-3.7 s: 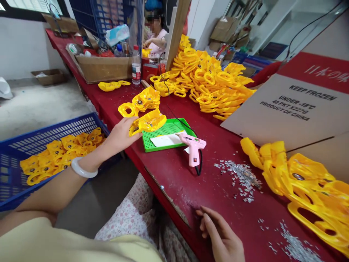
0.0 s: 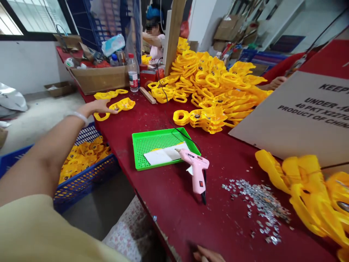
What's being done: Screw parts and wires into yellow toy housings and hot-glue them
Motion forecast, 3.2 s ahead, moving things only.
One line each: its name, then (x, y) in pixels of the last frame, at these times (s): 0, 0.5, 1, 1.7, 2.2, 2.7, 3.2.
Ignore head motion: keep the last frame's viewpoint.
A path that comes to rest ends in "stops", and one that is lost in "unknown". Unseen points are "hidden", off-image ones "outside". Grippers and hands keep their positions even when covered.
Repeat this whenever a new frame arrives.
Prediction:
yellow toy housing: (127, 111) (126, 110) (141, 122) stops
green perforated tray: (165, 148) (165, 148) (165, 148) (167, 153) (168, 153) (168, 154) (165, 151)
pink hot glue gun: (196, 167) (196, 167) (196, 167) (202, 166) (208, 167) stops
yellow toy housing: hidden hidden hidden hidden outside (337, 196) outside

